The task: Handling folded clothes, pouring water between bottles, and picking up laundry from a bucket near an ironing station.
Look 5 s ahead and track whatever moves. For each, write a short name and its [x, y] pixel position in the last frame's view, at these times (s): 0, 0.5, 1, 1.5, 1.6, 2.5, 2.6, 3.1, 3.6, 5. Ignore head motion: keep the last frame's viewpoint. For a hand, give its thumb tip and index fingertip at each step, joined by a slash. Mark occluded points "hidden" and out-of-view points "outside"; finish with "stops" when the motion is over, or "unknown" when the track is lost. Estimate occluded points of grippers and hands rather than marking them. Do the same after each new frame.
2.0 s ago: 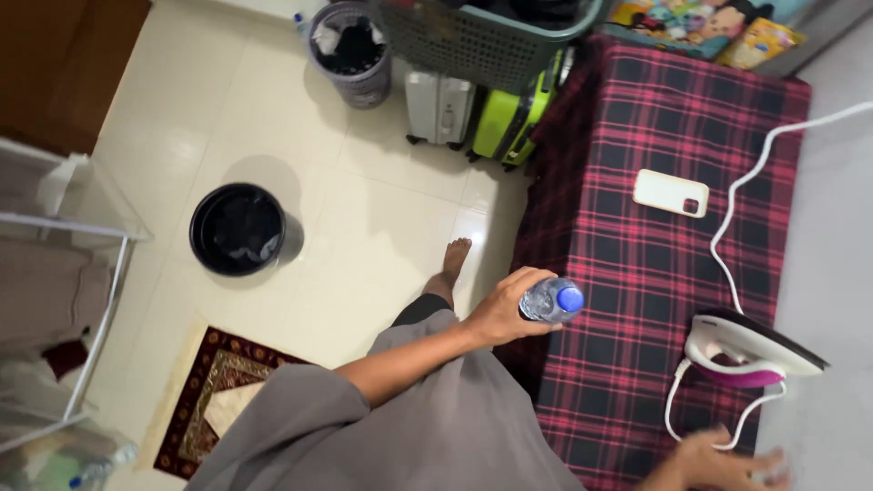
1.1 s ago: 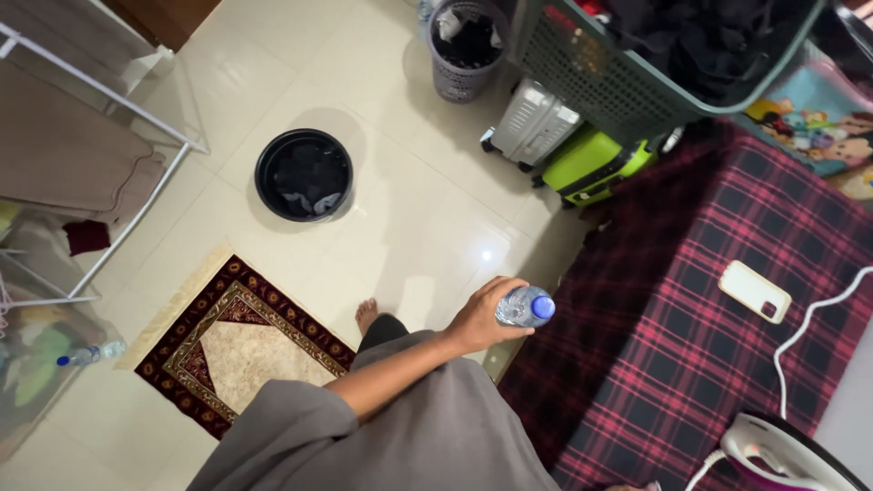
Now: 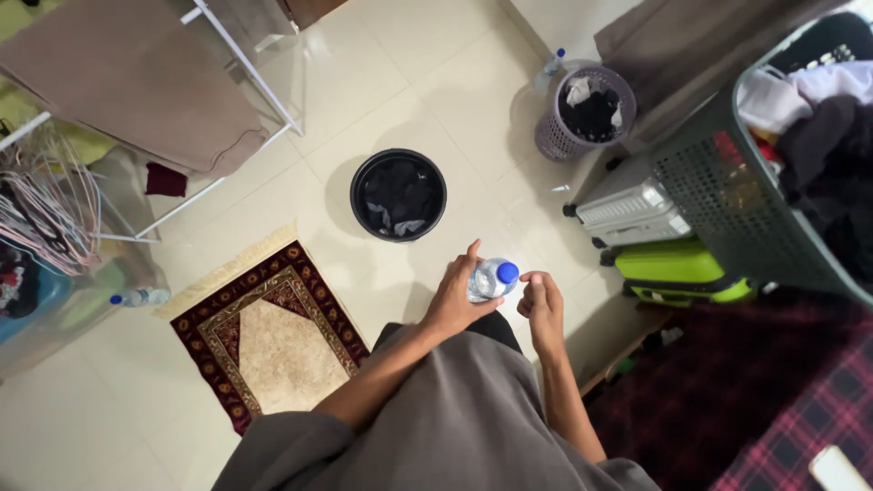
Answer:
clear plastic water bottle: [488, 280] [512, 216] [507, 180] [508, 108] [496, 88] outside [527, 3] [526, 15] outside [742, 337]
clear plastic water bottle: [548, 70] [548, 70] [548, 70] [548, 70] [548, 70] [548, 70] [548, 70] [545, 72] outside [816, 369]
blue bottle cap: [507, 273] [524, 207] [525, 166] [533, 65] [519, 39] hidden hidden hidden hidden hidden
blue bottle cap: [561, 53] [561, 53] [561, 53] [561, 53] [561, 53] [561, 53] [561, 53] [552, 69] outside outside
left hand: [501, 301]/[476, 239] [527, 231]/[508, 179] [521, 199]/[508, 156] [509, 126]/[502, 80] [501, 100]/[497, 58] [523, 1]/outside [525, 14]/outside [527, 25]/[529, 3] outside [709, 330]/[751, 358]
right hand: [538, 279]/[523, 284] [557, 182]/[544, 182] [532, 169]/[542, 164] [523, 63]/[548, 62] [515, 35]/[537, 27] outside [565, 21]/[561, 33] [544, 74]/[558, 79] [560, 3]/[571, 10] [839, 391]/[861, 403]

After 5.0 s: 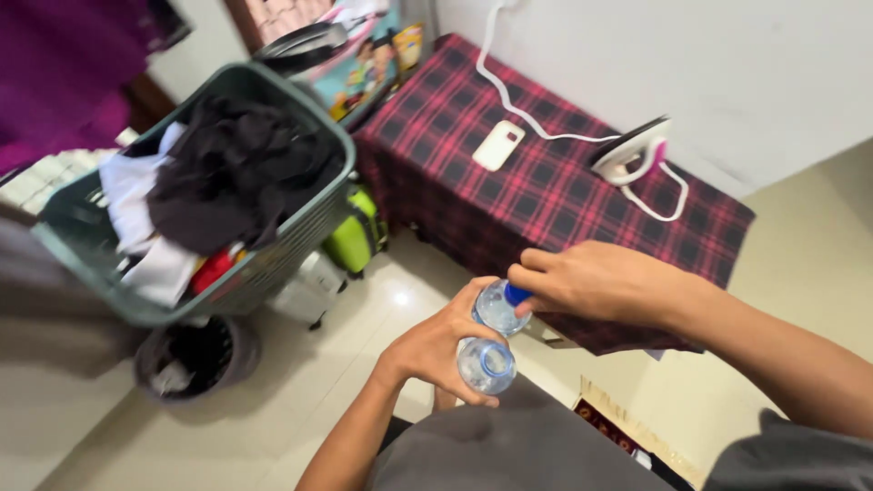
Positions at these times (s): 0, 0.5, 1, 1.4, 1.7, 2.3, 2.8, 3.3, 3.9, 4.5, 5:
clear plastic water bottle: [484, 364] [529, 236] [543, 198] [560, 195] [552, 198] [541, 169] [514, 143] [504, 143] [497, 142] stops
clear plastic water bottle: [499, 308] [561, 199] [575, 178] [575, 166] [564, 169] [563, 182] [574, 187] [566, 188] [561, 190] [560, 190] [554, 193]
blue bottle cap: [516, 293] [594, 180] [596, 199] [597, 207] [589, 198] stops
left hand: [490, 407]/[502, 352] [515, 263]/[543, 240] [526, 218]/[554, 208] [559, 216]/[573, 197] [556, 218]/[566, 198] [558, 187]/[557, 167] [542, 164]/[549, 128] [528, 168]/[543, 136] [522, 167]/[535, 137] [521, 166]/[539, 135] [514, 164]/[531, 140]
right hand: [522, 313]/[523, 282] [616, 204]/[577, 184] [633, 169]/[622, 147] [586, 211]/[594, 200] [578, 198]/[587, 177] [547, 197]/[560, 173] [563, 204]/[578, 173] [556, 204]/[569, 174] [551, 207]/[563, 176] [549, 207]/[562, 178] [545, 210]/[557, 182]

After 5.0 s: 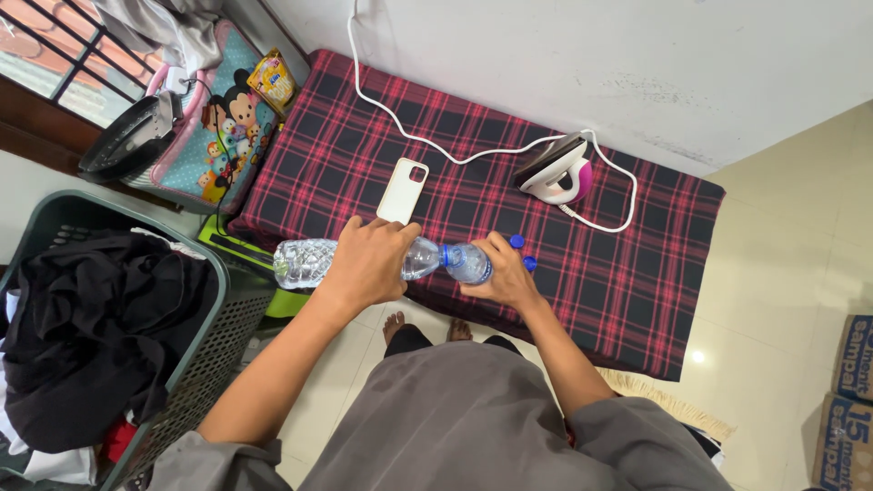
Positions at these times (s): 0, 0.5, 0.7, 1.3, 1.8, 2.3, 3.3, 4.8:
clear plastic water bottle: [357, 262] [359, 261] [359, 262] [361, 259] [362, 257] [365, 254] [371, 252] [412, 251]
left hand: [394, 276]/[407, 242] [394, 275]/[407, 246] [393, 275]/[408, 243] [395, 271]/[408, 243] [398, 270]/[412, 241] [398, 267]/[415, 239] [405, 256]/[418, 242] [423, 276]/[427, 232]

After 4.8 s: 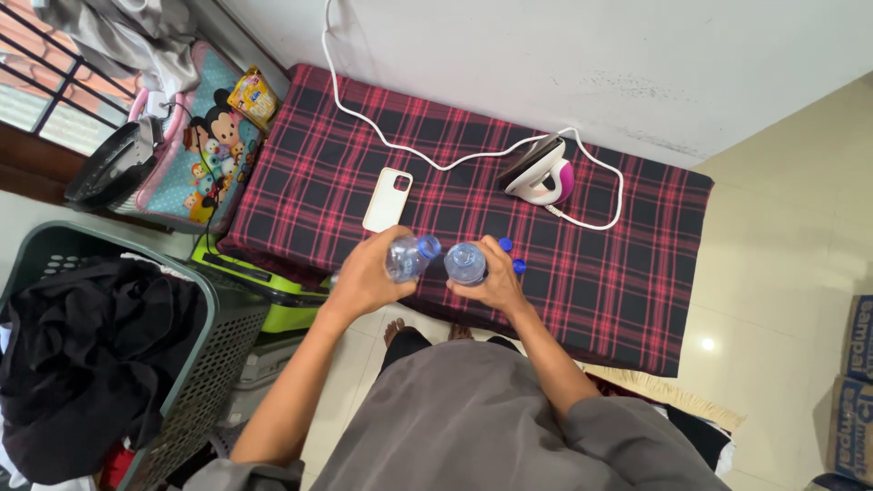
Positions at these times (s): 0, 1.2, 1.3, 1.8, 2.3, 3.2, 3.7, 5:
clear plastic water bottle: [396, 262] [370, 243] [370, 246] [376, 255] [399, 291] [400, 307] [389, 286] [298, 323]
clear plastic water bottle: [465, 263] [451, 238] [449, 237] [449, 237] [449, 237] [449, 237] [449, 237] [271, 281]
blue bottle cap: [518, 266] [518, 266] [518, 266] [516, 269] [409, 284] [433, 299] [412, 275] hidden
left hand: [408, 287]/[409, 242] [393, 257]/[380, 225] [392, 259]/[378, 227] [398, 268]/[385, 235] [410, 312]/[408, 267] [402, 347]/[431, 310] [404, 311]/[401, 268] [318, 339]/[325, 295]
right hand: [449, 285]/[459, 253] [456, 270]/[494, 239] [470, 268]/[496, 241] [506, 273]/[516, 258] [407, 298]/[417, 280] [425, 319]/[432, 291] [460, 266]/[479, 272] [256, 392]/[253, 345]

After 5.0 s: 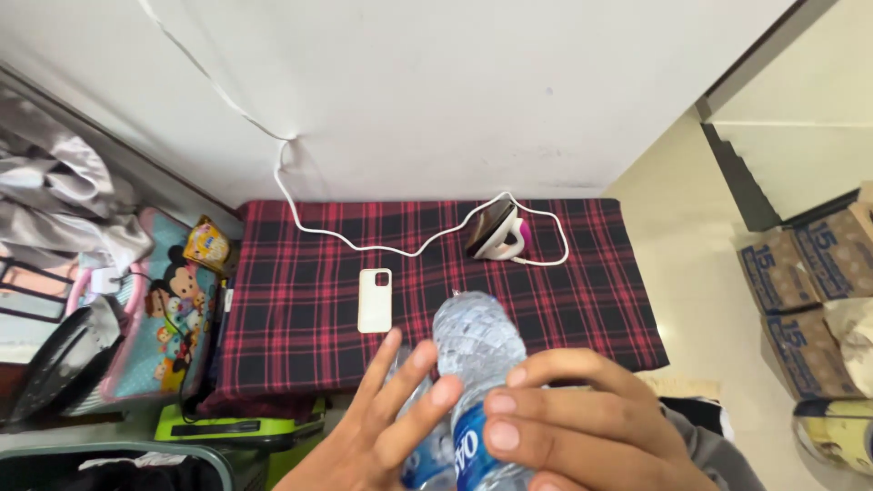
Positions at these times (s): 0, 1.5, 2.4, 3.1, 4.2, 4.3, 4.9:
clear plastic water bottle: [420, 436] [561, 417] [530, 426] outside outside outside outside
clear plastic water bottle: [480, 389] [530, 358] [517, 368] outside outside outside outside
blue bottle cap: hidden [580, 429] [547, 423] outside outside outside outside
blue bottle cap: [495, 302] [495, 302] [555, 364] outside outside outside outside
left hand: [432, 447]/[447, 397] [589, 454]/[581, 384] [549, 448]/[546, 399] outside outside outside outside
right hand: [533, 476]/[528, 436] [501, 276]/[499, 265] [568, 375]/[554, 353] outside outside outside outside

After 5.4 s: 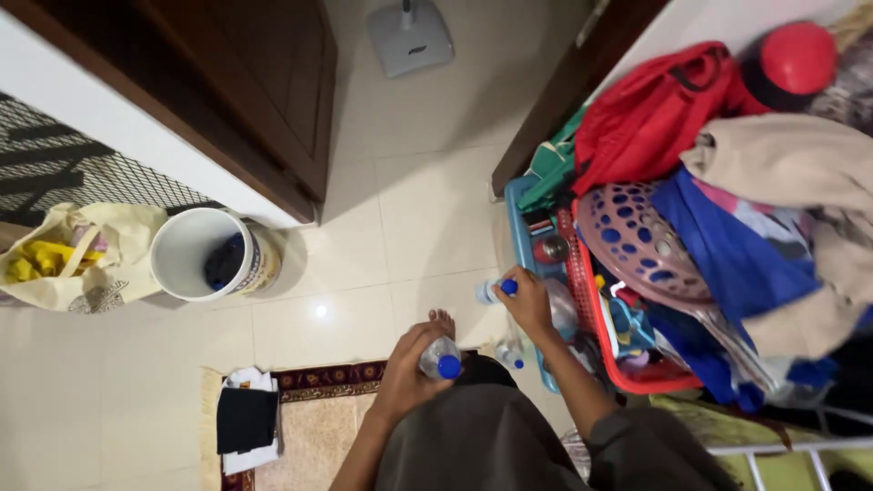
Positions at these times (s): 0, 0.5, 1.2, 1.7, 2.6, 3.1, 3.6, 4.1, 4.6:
clear plastic water bottle: [438, 359] [402, 224] [433, 201] [427, 213] [449, 302] [455, 365] [424, 395] outside outside
clear plastic water bottle: [494, 291] [463, 202] [499, 209] [492, 195] hidden hidden hidden hidden hidden
clear plastic water bottle: [507, 355] [507, 355] [507, 355] [507, 355] [507, 355] [507, 359] [499, 362] [393, 404] outside
blue bottle cap: [449, 367] [417, 237] [442, 209] [433, 222] [447, 315] [457, 377] [424, 398] [292, 486] outside
blue bottle cap: [509, 286] [473, 198] hidden hidden hidden hidden hidden hidden hidden
left hand: [457, 377]/[448, 336] [421, 236]/[409, 202] [439, 208]/[435, 188] [437, 223]/[430, 201] [460, 319]/[458, 289] [467, 384]/[465, 352] [444, 406]/[430, 376] outside/[280, 484] outside
right hand: [494, 287]/[508, 281] [469, 201]/[475, 191] [504, 201]/[505, 203] [489, 204]/[491, 196] [495, 386]/[517, 386] [508, 370]/[517, 362] [495, 374]/[506, 363] [400, 414]/[400, 394] outside

